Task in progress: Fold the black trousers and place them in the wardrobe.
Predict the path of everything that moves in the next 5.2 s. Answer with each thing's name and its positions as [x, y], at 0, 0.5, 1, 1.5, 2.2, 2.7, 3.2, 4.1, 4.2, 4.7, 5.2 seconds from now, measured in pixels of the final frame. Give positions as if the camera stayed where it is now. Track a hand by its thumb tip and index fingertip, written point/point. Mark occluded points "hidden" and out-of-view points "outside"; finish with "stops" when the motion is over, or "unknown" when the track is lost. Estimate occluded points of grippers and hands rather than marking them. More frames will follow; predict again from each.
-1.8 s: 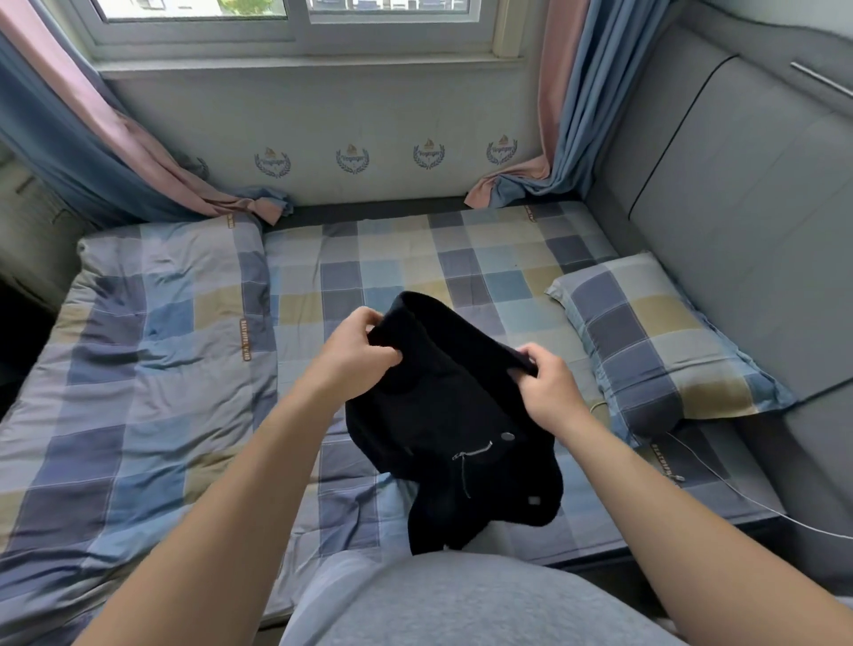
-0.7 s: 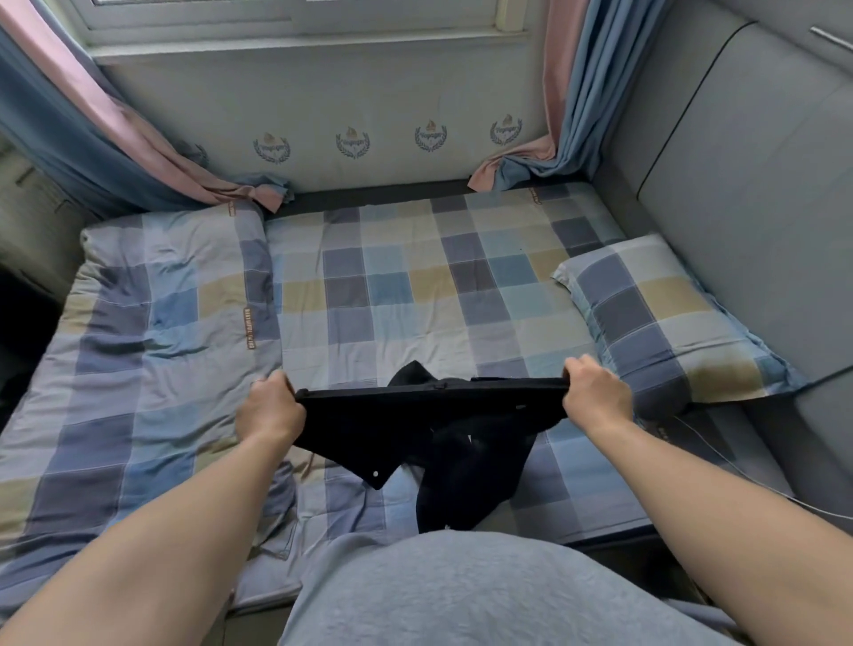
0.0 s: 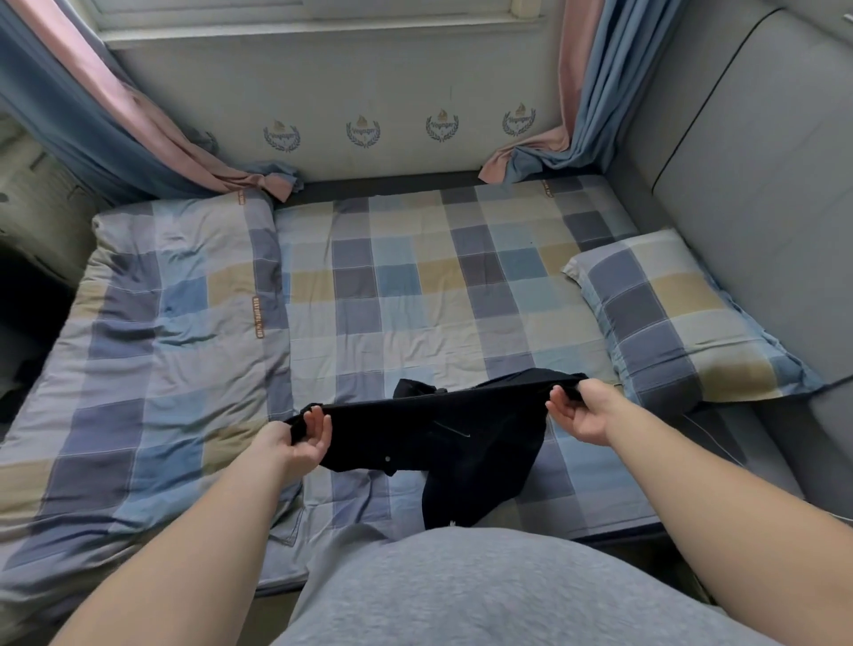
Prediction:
black trousers: [453, 433] [447, 422] [436, 392] [401, 165] outside outside outside outside outside outside hidden
left hand: [304, 426]/[314, 414] [309, 409]/[315, 390] [304, 328]/[304, 336] outside unknown
right hand: [568, 390]/[555, 391] [556, 394]/[536, 382] [541, 316]/[563, 335] outside unknown

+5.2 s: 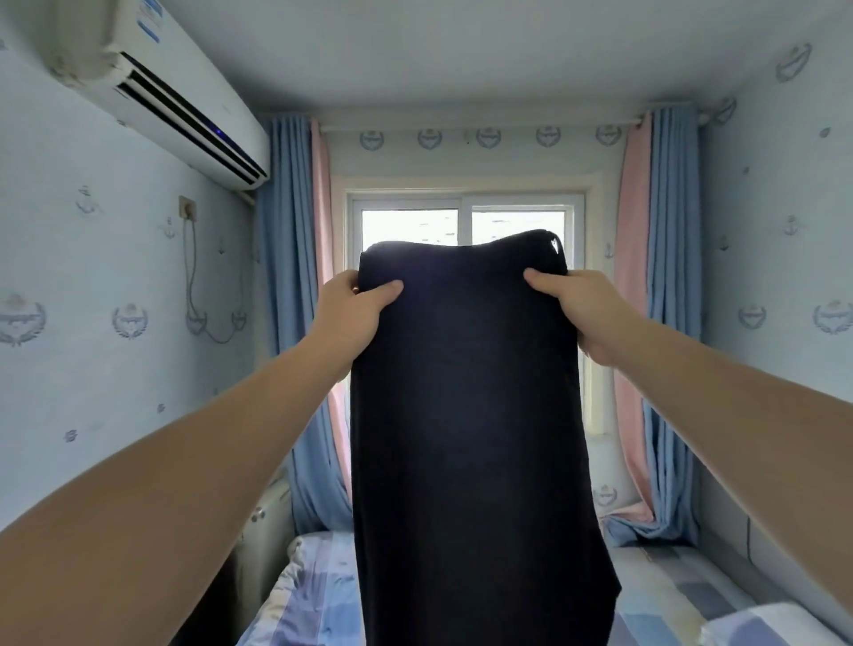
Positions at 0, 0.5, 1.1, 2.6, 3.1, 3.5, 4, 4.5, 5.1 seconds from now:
black trousers: [473, 459] [450, 494] outside outside outside outside outside outside outside
left hand: [395, 281]/[388, 275] [361, 337]/[356, 331] [339, 548]/[337, 545] outside outside outside outside outside outside
right hand: [522, 273]/[522, 282] [471, 327]/[474, 335] [397, 537]/[398, 542] outside outside outside outside outside outside

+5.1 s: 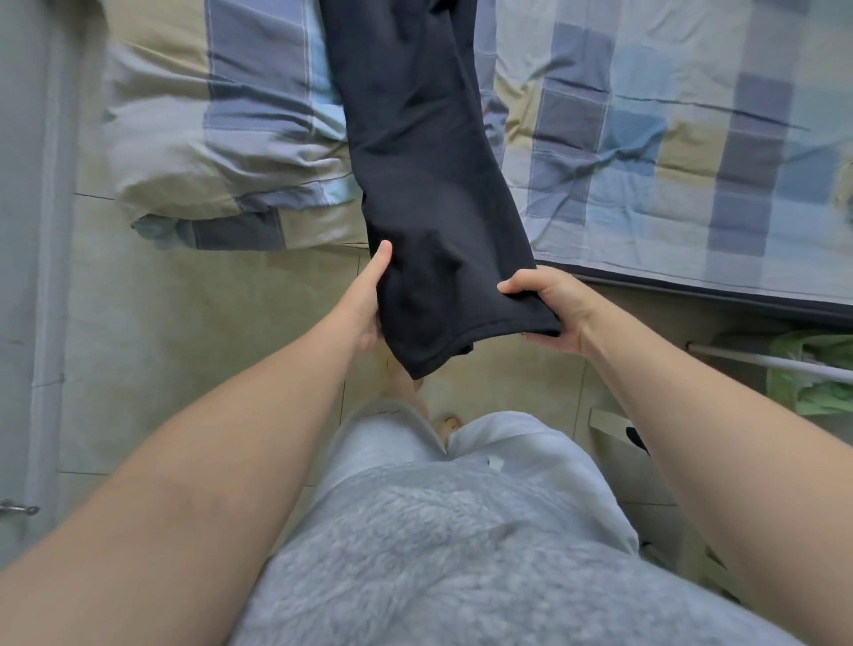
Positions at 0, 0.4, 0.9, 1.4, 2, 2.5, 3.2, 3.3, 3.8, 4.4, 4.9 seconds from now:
black trousers: [433, 166] [424, 182] [437, 235] [417, 294] [406, 140] [395, 85] [395, 54] [395, 54] [395, 54] [400, 107] [411, 103]
left hand: [393, 238]/[422, 261] [394, 260]/[443, 277] [414, 471]/[409, 473] [376, 560]/[368, 559] [328, 226]/[338, 243] outside outside outside/[357, 5] [357, 154]/[362, 167] [362, 194]/[352, 208] [370, 230]/[367, 244]
right hand: [499, 292]/[487, 287] [513, 346]/[505, 348] [538, 448]/[542, 446] [513, 533]/[512, 525] [520, 233]/[511, 242] outside outside outside [465, 147]/[452, 163] [438, 194]/[441, 203] [459, 222]/[462, 234]

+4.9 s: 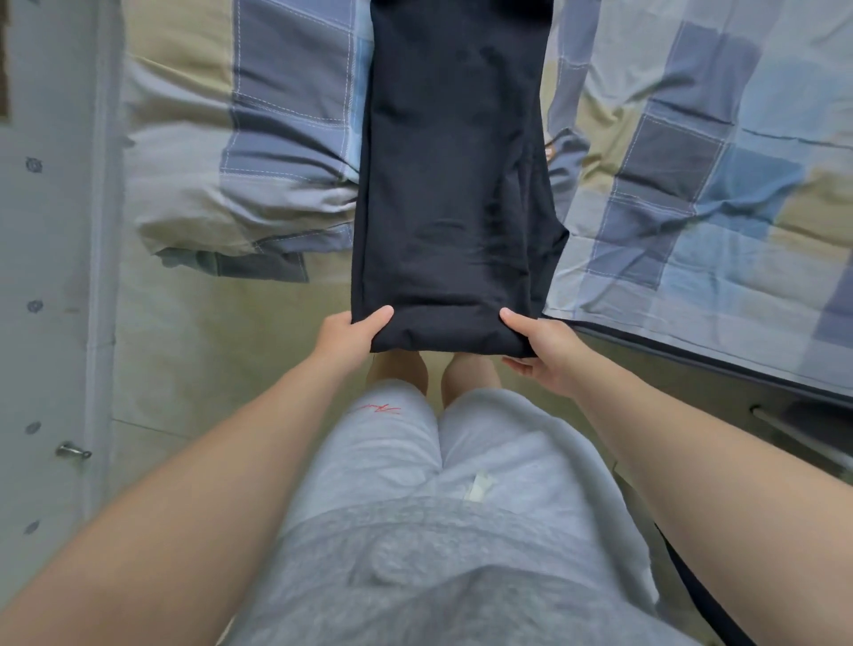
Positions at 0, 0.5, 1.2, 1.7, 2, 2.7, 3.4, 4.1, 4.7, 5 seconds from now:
black trousers: [456, 173] [457, 97] [477, 42] [469, 68] [474, 70] [463, 166] [604, 361] outside outside outside
left hand: [389, 311]/[386, 320] [378, 189]/[379, 211] outside [448, 71]/[400, 5] [443, 53]/[380, 38] [442, 125]/[410, 166] [607, 257]/[536, 240] outside outside outside
right hand: [494, 313]/[497, 319] [555, 182]/[547, 196] outside [497, 72]/[547, 29] [508, 75]/[521, 76] [515, 159]/[502, 195] [674, 429]/[671, 409] outside outside outside

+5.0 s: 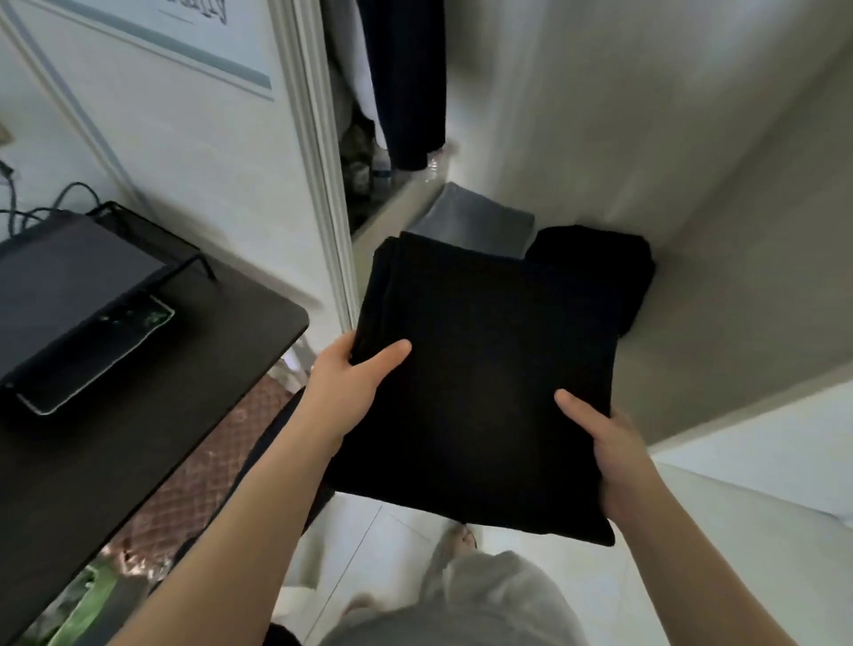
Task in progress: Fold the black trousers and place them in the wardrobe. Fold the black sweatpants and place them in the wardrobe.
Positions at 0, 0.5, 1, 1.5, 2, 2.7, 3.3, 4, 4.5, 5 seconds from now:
black trousers: [480, 386] [505, 291] [509, 266] [486, 224] [469, 231] stops
black sweatpants with white drawstring: [267, 446] [267, 446] [267, 446] [267, 446] [267, 446] [267, 446] [267, 446] [267, 446] [267, 446] outside
left hand: [403, 339]/[387, 336] [464, 236]/[449, 239] [482, 219]/[479, 222] [463, 185]/[451, 187] [473, 222]/[467, 204] [476, 272]/[471, 254] [475, 302]/[473, 279] [373, 426]/[344, 385] outside outside
right hand: [552, 400]/[555, 378] [558, 276]/[555, 282] [546, 249]/[549, 254] [514, 214]/[517, 216] [491, 233]/[505, 207] [488, 271]/[497, 255] [500, 303]/[514, 283] [416, 382]/[412, 328] [197, 620]/[145, 561] outside

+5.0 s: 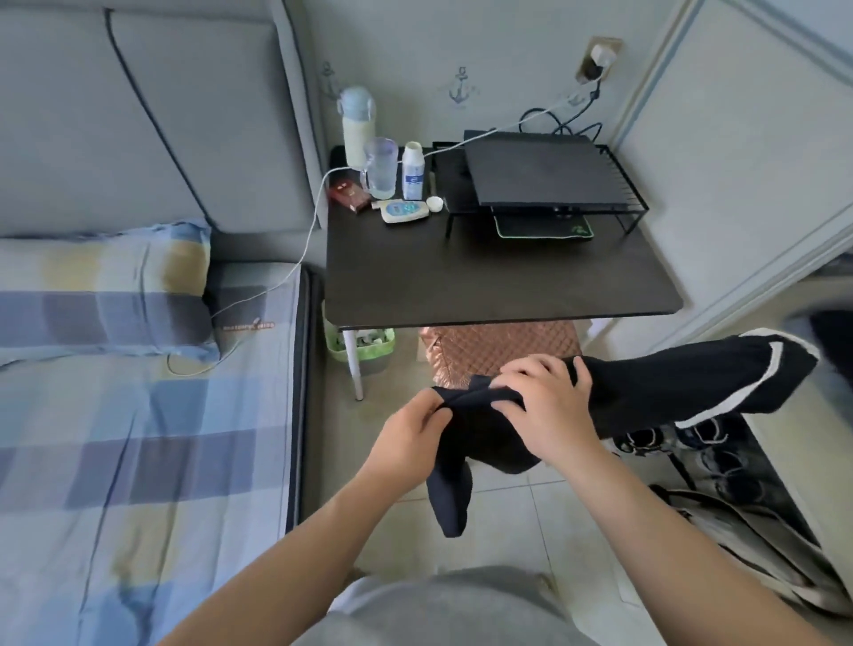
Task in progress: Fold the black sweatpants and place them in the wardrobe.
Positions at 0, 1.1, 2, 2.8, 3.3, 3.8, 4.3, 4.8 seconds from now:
black sweatpants with white drawstring: [586, 400] outside [55, 580] [129, 572] [28, 600] outside outside outside
left hand: [443, 410]/[443, 423] outside [97, 588]/[109, 582] [240, 595]/[241, 596] [30, 617]/[25, 633] outside outside outside
right hand: [494, 400]/[490, 380] outside [142, 505]/[142, 502] [244, 517]/[203, 518] [134, 560]/[85, 573] outside outside outside

